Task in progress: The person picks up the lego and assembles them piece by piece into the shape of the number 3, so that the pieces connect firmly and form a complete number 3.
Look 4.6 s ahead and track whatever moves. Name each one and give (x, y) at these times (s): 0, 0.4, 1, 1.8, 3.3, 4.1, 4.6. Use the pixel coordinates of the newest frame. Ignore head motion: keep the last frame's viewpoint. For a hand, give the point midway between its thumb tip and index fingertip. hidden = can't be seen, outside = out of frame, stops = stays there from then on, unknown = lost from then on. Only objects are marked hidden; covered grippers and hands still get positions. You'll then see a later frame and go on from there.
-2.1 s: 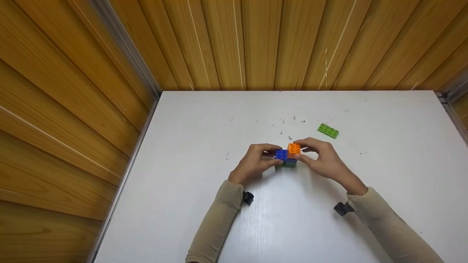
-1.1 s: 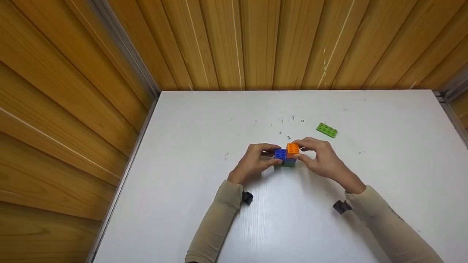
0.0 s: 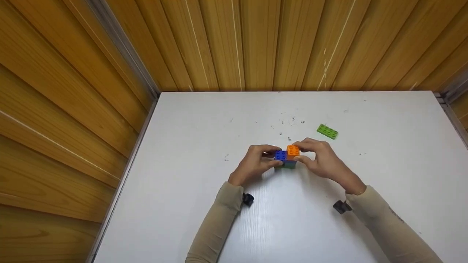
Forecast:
right hand: (295, 154) (296, 155) (297, 154) (302, 153) (322, 138) (334, 133) (334, 133)

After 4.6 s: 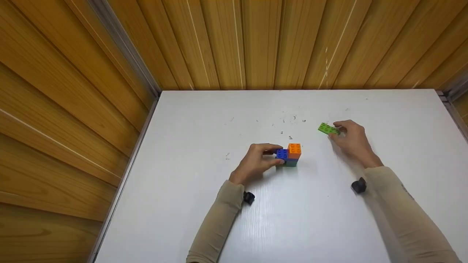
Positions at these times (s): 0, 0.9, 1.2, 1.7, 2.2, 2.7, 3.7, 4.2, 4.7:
lime green flat lego plate: (328, 129) (329, 130) (329, 130) (328, 128) (326, 126) (321, 124) (307, 129) (300, 133) (295, 137)
right hand: (336, 132) (334, 133) (334, 132) (334, 131) (333, 129) (327, 128) (313, 134) (306, 137) (301, 141)

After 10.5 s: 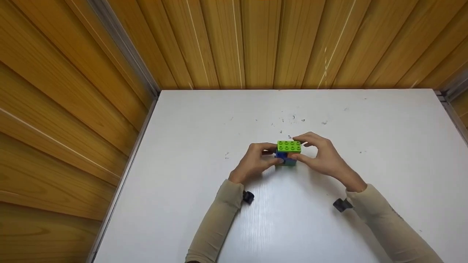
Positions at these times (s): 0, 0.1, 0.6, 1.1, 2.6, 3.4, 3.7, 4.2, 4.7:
lime green flat lego plate: (289, 146) (289, 146) (289, 146) (289, 146) (288, 133) stops

